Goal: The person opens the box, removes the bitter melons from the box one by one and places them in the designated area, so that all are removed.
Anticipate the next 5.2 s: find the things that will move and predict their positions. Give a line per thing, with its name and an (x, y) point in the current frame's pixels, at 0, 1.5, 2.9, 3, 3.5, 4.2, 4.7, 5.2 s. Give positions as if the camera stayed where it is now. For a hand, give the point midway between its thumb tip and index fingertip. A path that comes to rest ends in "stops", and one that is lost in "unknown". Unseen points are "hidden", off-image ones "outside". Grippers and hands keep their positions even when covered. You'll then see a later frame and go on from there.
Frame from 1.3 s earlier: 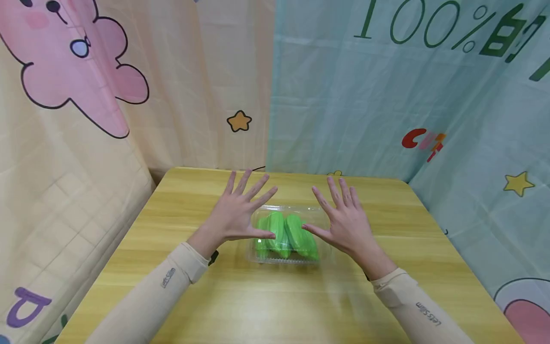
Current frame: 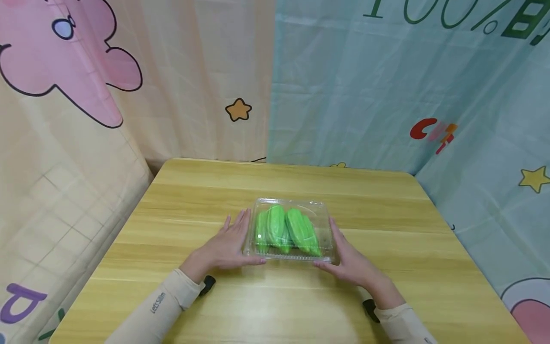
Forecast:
clear plastic clamshell box: (289, 230) (291, 230) (292, 222) (292, 222) (293, 216) (294, 215) (293, 220) (293, 223)
left hand: (254, 235) (249, 236) (247, 193) (247, 191) (248, 175) (256, 173) (256, 184) (256, 189)
right hand: (322, 240) (327, 239) (335, 200) (335, 199) (333, 191) (329, 185) (325, 192) (323, 196)

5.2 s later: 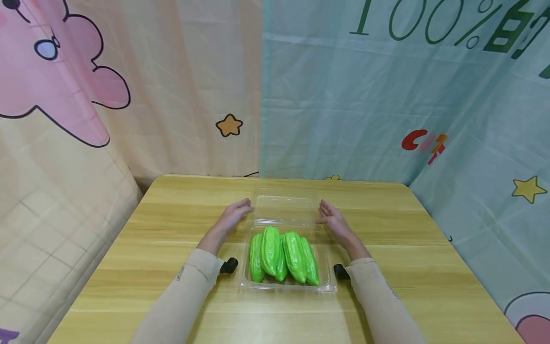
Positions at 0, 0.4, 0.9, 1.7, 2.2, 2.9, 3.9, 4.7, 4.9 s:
green bitter melon: (295, 256) (295, 256) (295, 256) (295, 256) (295, 256) (295, 256) (295, 256) (294, 242) (294, 242)
left hand: (248, 204) (246, 204) (255, 232) (252, 244) (253, 246) (248, 244) stops
right hand: (318, 210) (321, 209) (319, 206) (312, 206) (310, 210) (302, 220) (292, 230) (288, 236) (289, 236)

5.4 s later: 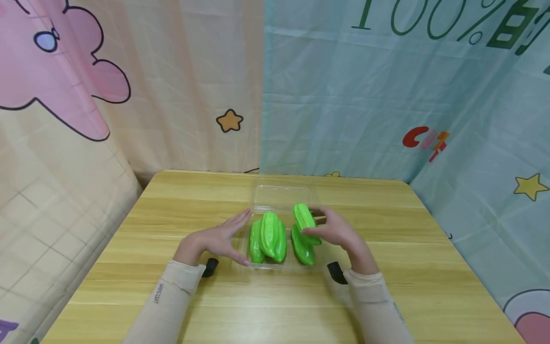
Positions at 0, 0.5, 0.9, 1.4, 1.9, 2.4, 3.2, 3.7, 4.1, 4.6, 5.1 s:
green bitter melon: (306, 223) (335, 213) (350, 218) (353, 224) stops
right hand: (303, 220) (333, 211) (348, 216) (354, 222) (355, 219) (360, 206) (339, 200) (308, 208) (293, 216) (279, 226) (266, 229)

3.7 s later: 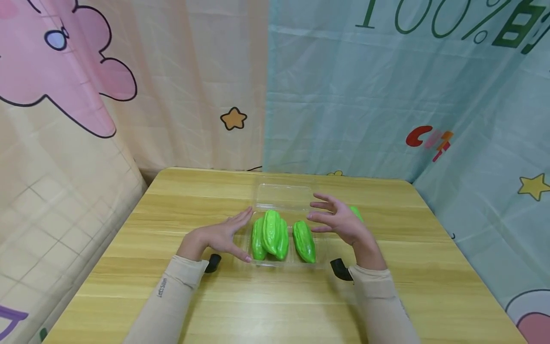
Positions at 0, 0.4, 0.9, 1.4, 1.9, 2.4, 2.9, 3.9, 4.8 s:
green bitter melon: (272, 231) (272, 231) (272, 231) (272, 231) (272, 232) (273, 227) (289, 212) (328, 197) (356, 200)
right hand: (310, 205) (295, 214) (281, 223) (269, 226) (269, 228) (272, 224) (289, 211) (331, 199) (360, 201)

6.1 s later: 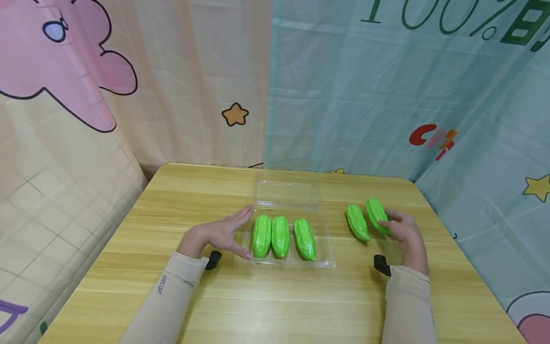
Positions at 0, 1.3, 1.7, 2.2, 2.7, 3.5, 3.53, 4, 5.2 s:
right hand: (382, 216) (379, 211) (374, 199) (365, 197) (342, 202) (315, 212) (314, 213) (303, 220) (297, 235)

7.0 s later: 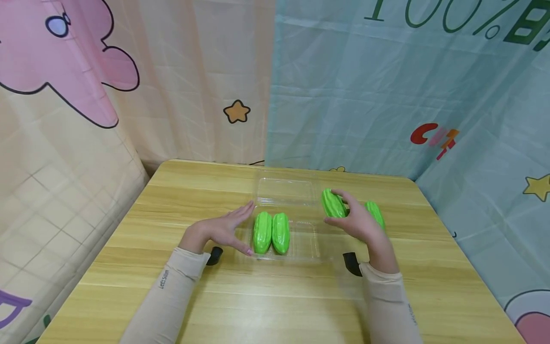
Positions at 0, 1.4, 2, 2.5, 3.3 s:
green bitter melon: (333, 204) (392, 209) (393, 218) (390, 218) (396, 219)
right hand: (327, 205) (391, 206) (395, 215) (394, 216) (399, 215)

